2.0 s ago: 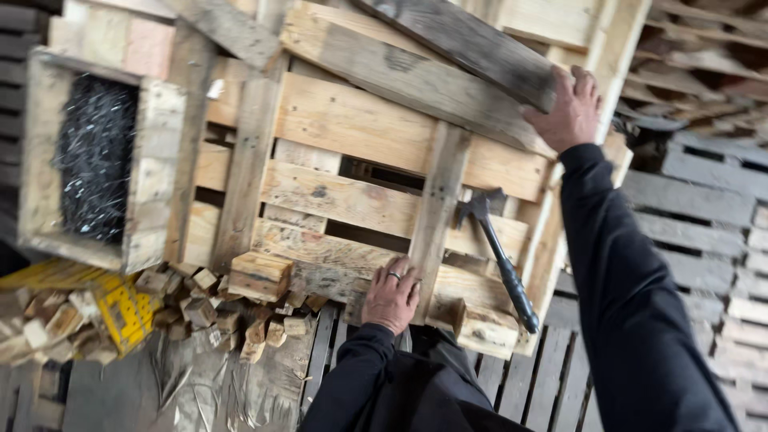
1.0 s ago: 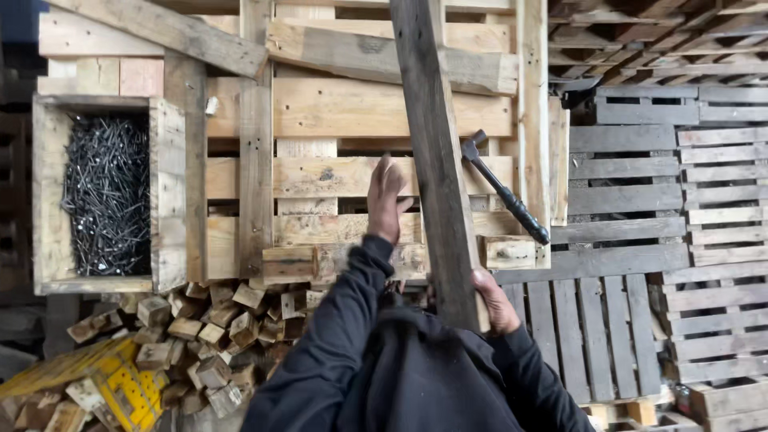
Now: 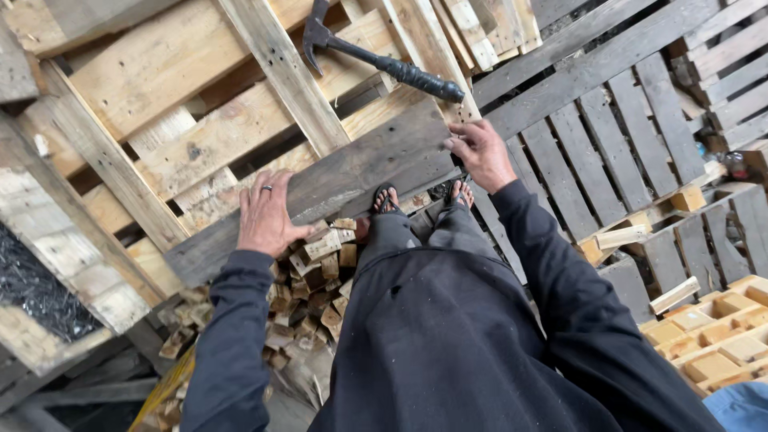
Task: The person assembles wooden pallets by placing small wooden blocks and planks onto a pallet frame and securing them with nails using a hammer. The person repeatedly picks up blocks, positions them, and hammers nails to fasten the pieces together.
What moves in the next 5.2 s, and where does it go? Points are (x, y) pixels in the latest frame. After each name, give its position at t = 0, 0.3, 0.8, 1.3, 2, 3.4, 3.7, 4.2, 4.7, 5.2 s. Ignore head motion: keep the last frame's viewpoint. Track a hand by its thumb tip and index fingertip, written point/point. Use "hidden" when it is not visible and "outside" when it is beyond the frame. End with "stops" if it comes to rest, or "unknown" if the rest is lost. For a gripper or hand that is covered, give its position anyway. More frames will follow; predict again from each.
dark gray wooden plank: (314, 192) (314, 192) (320, 193) (322, 195) (320, 197) (289, 171) stops
small pale wooden block: hidden hidden (424, 134) (431, 141) (429, 139) (457, 97) hidden hidden hidden hidden
left hand: (317, 232)/(286, 167) (401, 194)/(354, 119) (430, 169)/(395, 106) (439, 170)/(403, 110) (438, 173)/(402, 114) (421, 158)/(386, 113) (320, 218)/(321, 212) (49, 282)/(45, 281) (63, 291)/(54, 291) (24, 286)/(28, 281)
right hand: (447, 146)/(454, 121) (446, 164)/(443, 109) (427, 165)/(420, 111) (426, 163)/(417, 114) (430, 166)/(418, 115) (447, 151)/(445, 122) (356, 222)/(346, 219) (64, 261)/(53, 261) (91, 265)/(44, 259) (40, 241)/(32, 239)

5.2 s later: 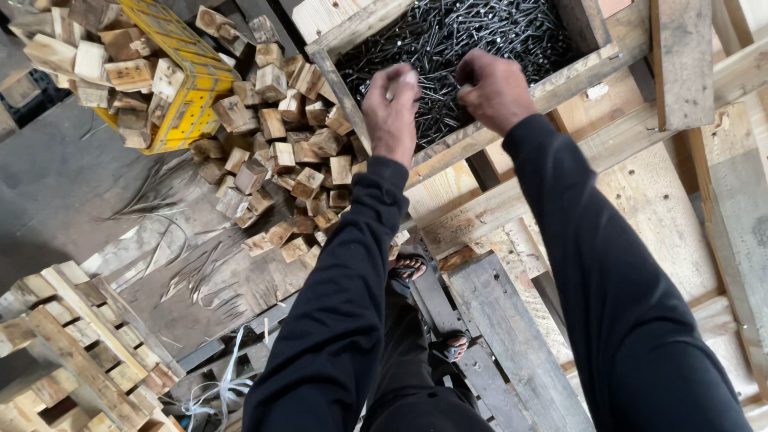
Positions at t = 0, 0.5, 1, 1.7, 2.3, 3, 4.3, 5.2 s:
claw hammer with black grip: (629, 430) (629, 430) (629, 430) (629, 430) (629, 430) (629, 430) (619, 426) outside
handful of steel nails: (394, 91) (418, 90) (416, 93) (400, 89) (480, 169) outside outside outside
left hand: (411, 75)/(411, 71) (386, 52)/(416, 55) (383, 47)/(408, 64) (367, 35)/(396, 31) (444, 105)/(459, 133) (600, 416)/outside outside outside
right hand: (455, 85)/(458, 76) (458, 61)/(455, 32) (451, 91)/(459, 91) (445, 88)/(454, 88) (526, 187)/(519, 189) outside outside outside

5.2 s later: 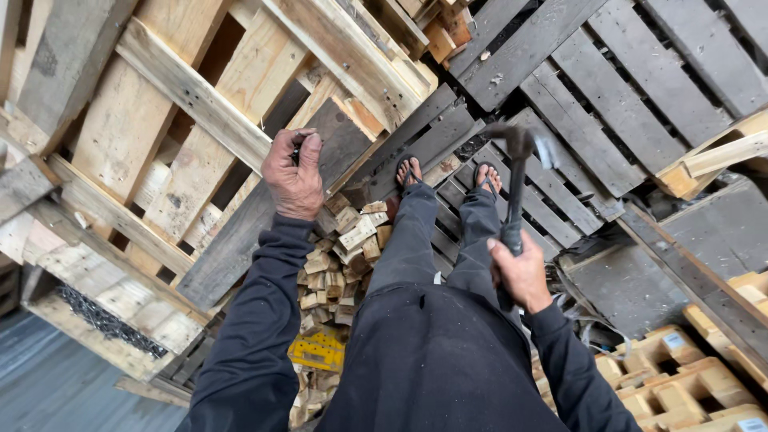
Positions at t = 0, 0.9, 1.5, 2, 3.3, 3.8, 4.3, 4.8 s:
dark gray wooden plank: (254, 222) (262, 219) (271, 202) (269, 201) (256, 213) (256, 213) (256, 213) (249, 219)
claw hammer with black grip: (516, 198) (337, 55) (348, 64) (348, 64) (339, 25) (480, 219) (445, 206) (417, 186)
handful of steel nails: (296, 146) hidden hidden hidden (331, 199) (310, 201) (324, 119) (333, 113)
left hand: (311, 136)/(307, 138) (317, 158)/(306, 147) (350, 182)/(287, 141) (349, 181)/(288, 143) (314, 180)/(322, 173) (290, 189)/(301, 183) (341, 109)/(336, 101) (364, 106)/(357, 96)
right hand: (488, 241)/(496, 244) (385, 77)/(371, 41) (376, 150)/(341, 97) (372, 132)/(341, 104) (395, 78)/(412, 62) (481, 260)/(486, 256) (451, 251)/(459, 251) (431, 238)/(437, 232)

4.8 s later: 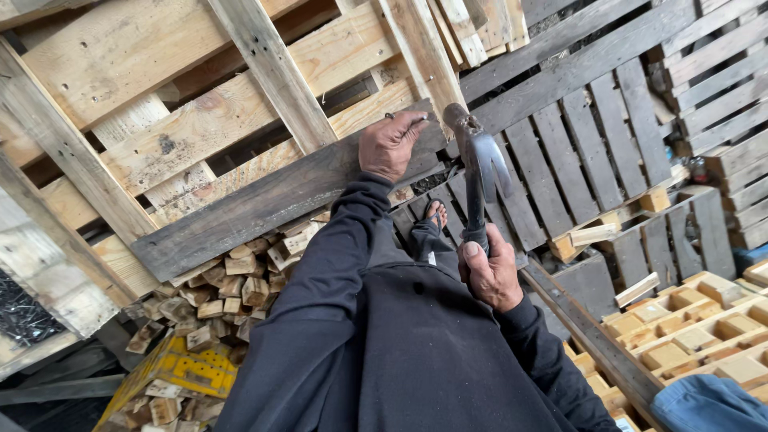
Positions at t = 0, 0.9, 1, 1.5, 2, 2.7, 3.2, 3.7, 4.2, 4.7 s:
claw hammer with black grip: (474, 198) (520, 185) (523, 202) (476, 232) (474, 162) (472, 149) (461, 103) (436, 78) (422, 83) (422, 83)
left hand: (426, 126)/(423, 116) (383, 101)/(386, 98) (382, 95)/(384, 91) (367, 101)/(350, 116) (348, 106)/(341, 127) (346, 107)/(339, 126) (364, 109)/(347, 109) (417, 175)/(370, 109) (415, 172)/(367, 118) (414, 169)/(367, 119)
right hand: (468, 243)/(465, 241) (500, 233)/(490, 233) (506, 242)/(496, 240) (470, 264)/(463, 264) (466, 192)/(463, 206) (470, 171)/(469, 188) (461, 140)/(471, 131) (449, 138)/(447, 88) (413, 158)/(410, 105) (415, 159)/(412, 104)

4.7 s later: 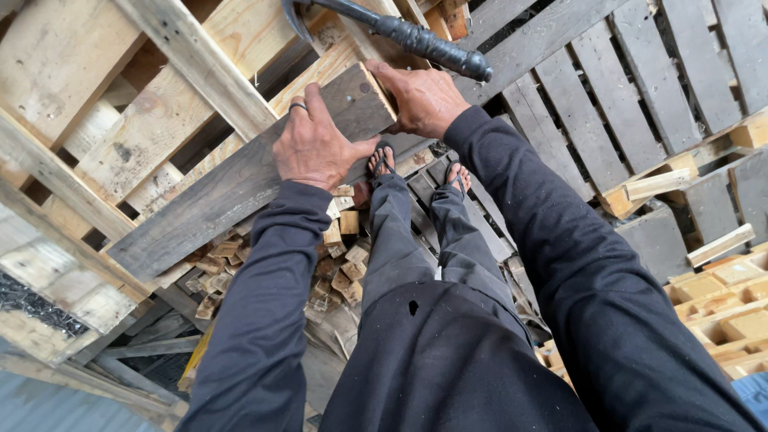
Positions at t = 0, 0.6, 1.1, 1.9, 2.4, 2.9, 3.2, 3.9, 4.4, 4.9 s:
dark gray wooden plank: (254, 174) (235, 173) (225, 176) (219, 180) (214, 182) (215, 181) (218, 180) (214, 184) stops
claw hammer with black grip: (378, 24) outside (541, 163) (447, 147) (451, 137) (435, 142) (629, 227) (438, 151) (429, 158) (441, 169)
handful of steel nails: hidden (290, 105) hidden hidden hidden hidden hidden (248, 103) (318, 100) (322, 114)
left hand: (381, 139)/(309, 87) (295, 92)/(288, 92) (277, 72)/(283, 83) (276, 71)/(281, 76) (286, 68)/(276, 54) (287, 71)/(264, 51) (293, 69)/(279, 49) (263, 88)/(263, 92) (330, 99)/(332, 102) (358, 109)/(352, 100)
right hand: (388, 125)/(368, 56) (426, 35)/(435, 6) (516, 226)/(498, 224) (481, 152)/(468, 182) (467, 160)/(465, 180) (449, 158)/(462, 178) (461, 224)/(465, 203) (453, 189)/(466, 202) (444, 195)/(454, 204) (454, 210)/(464, 220)

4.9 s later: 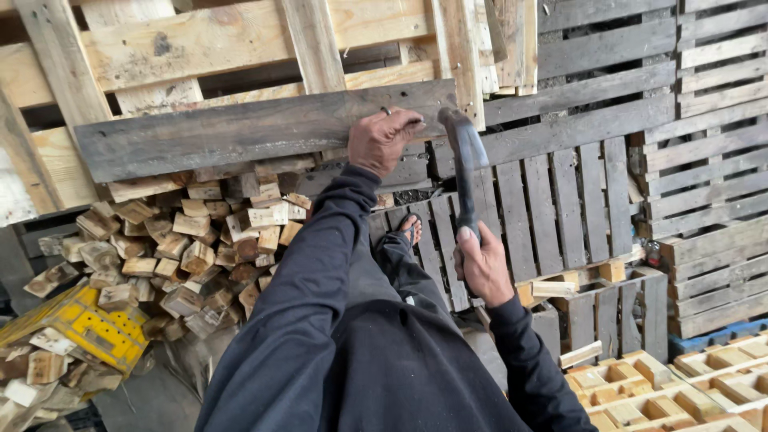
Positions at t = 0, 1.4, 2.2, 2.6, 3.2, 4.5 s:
dark gray wooden plank: (274, 128) (263, 124) (263, 121) (260, 124) (263, 118) (290, 131)
claw hammer with black grip: (464, 194) (681, 268) (469, 164) (452, 182) (408, 50) (386, 31)
left hand: (421, 125)/(419, 116) (368, 52)/(368, 62) (367, 48)/(366, 53) (366, 44)/(362, 34) (313, 63)/(316, 64) (262, 171)/(216, 103)
right hand: (463, 230)/(461, 244) (609, 275)/(541, 230) (483, 201)/(478, 218) (473, 204)/(475, 218) (435, 102)/(460, 106) (337, 181)/(359, 177)

